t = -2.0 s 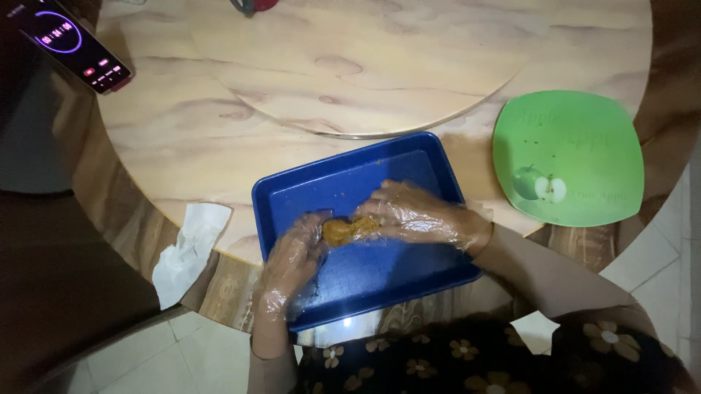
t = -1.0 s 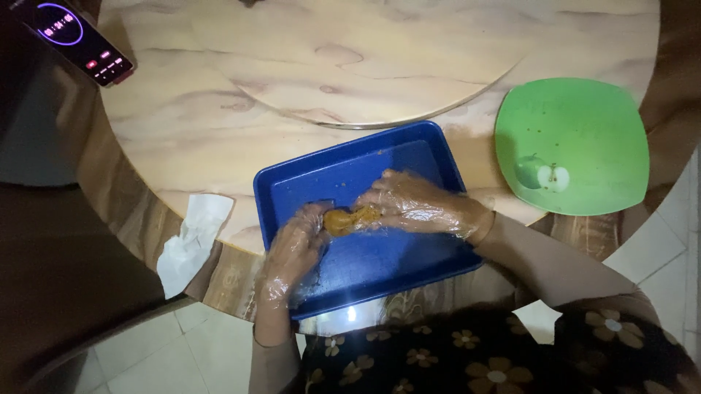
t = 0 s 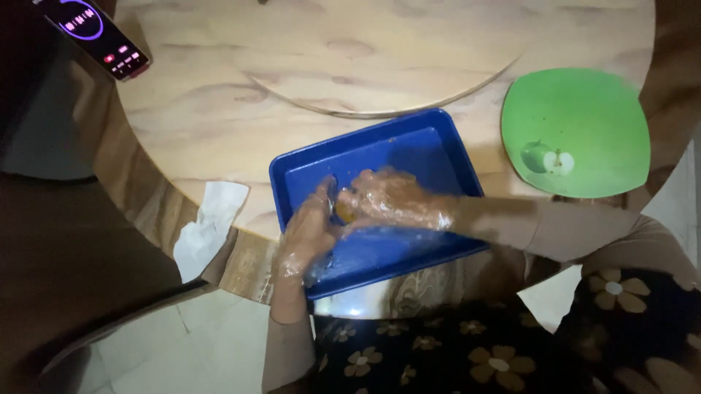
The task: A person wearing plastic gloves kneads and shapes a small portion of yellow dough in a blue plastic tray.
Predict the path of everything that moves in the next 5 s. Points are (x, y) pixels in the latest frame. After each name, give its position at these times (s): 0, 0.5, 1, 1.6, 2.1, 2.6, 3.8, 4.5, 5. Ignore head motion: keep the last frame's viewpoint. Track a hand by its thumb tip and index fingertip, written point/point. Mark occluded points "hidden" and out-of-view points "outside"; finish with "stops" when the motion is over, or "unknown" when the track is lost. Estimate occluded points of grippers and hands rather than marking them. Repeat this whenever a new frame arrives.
yellow dough: (350, 208) (385, 194) (385, 210) (385, 226) hidden hidden hidden (378, 197) (402, 190)
left hand: (347, 232)/(333, 177) (339, 232)/(330, 179) (341, 234)/(331, 180) (343, 232)/(331, 181) (341, 230)/(333, 182) (344, 227)/(335, 181) (347, 223)/(334, 185) (361, 238)/(337, 171) (411, 219)/(398, 181)
right hand: (349, 230)/(348, 200) (366, 205)/(357, 190) (379, 218)/(344, 212) (346, 217)/(370, 216) (358, 247)/(366, 207) (338, 209)/(371, 200) (342, 224)/(362, 213) (503, 121)/(483, 72) (560, 66)/(566, 26)

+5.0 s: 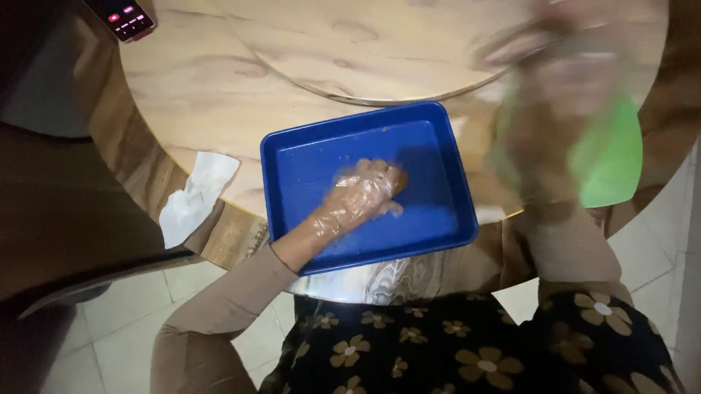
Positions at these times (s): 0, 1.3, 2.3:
yellow dough: (394, 181) (353, 177) (353, 194)
left hand: (399, 209)/(391, 171) (320, 208)/(316, 193) (323, 212)/(319, 196)
right hand: (553, 63)/(562, 22) (330, 191)/(343, 184) (349, 214)/(357, 194)

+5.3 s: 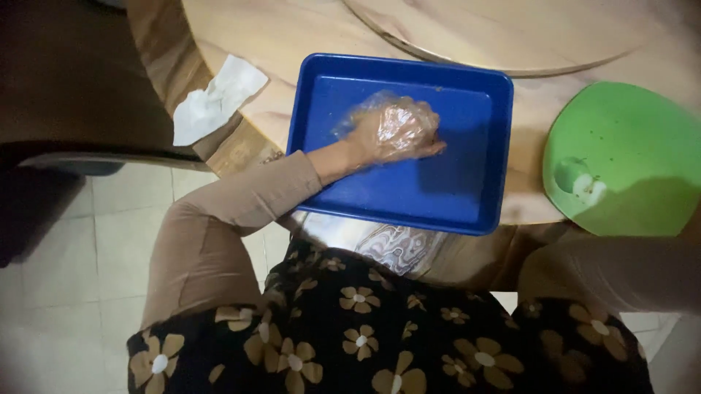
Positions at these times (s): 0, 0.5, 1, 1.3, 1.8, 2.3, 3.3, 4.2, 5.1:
yellow dough: hidden hidden (418, 131) (415, 134) (386, 133) (392, 139) (393, 135) (399, 135) (400, 153)
left hand: (439, 149)/(420, 132) (444, 129)/(416, 125) (403, 166)/(413, 92) (399, 153)/(398, 126) (381, 153)/(385, 128) (375, 155)/(371, 138) (377, 163)/(383, 129) (380, 154)/(364, 145) (388, 183)/(384, 149)

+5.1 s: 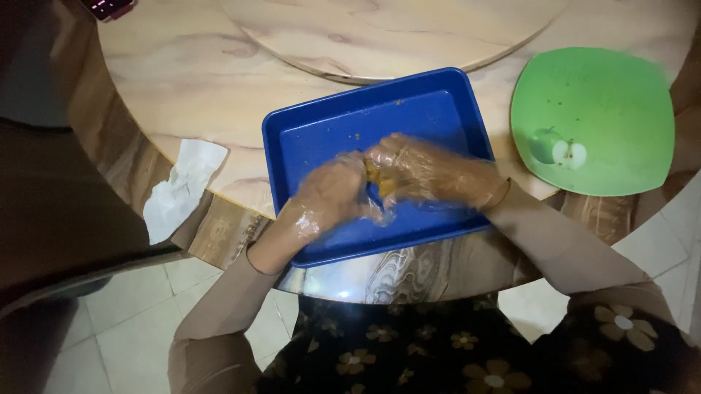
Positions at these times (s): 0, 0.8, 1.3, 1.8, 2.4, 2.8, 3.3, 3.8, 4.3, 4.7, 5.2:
yellow dough: (379, 177) (372, 167) (365, 171) (344, 175) (356, 173) (352, 173) (349, 173) (343, 175) (346, 162) (349, 151) (390, 159)
left hand: (378, 210)/(362, 179) (359, 188)/(346, 165) (350, 184)/(347, 178) (325, 186)/(323, 169) (320, 191)/(321, 164) (318, 189)/(321, 167) (317, 189)/(320, 166) (318, 188)/(318, 167) (311, 188)/(319, 170) (320, 191)/(325, 164) (393, 208)/(395, 134)
right hand: (381, 206)/(358, 158) (389, 192)/(364, 160) (363, 190)/(365, 175) (339, 209)/(333, 179) (358, 155)/(345, 143) (346, 216)/(336, 170) (334, 186)/(362, 174) (347, 198)/(351, 178) (330, 188)/(345, 175) (349, 180)/(361, 161) (602, 24)/outside

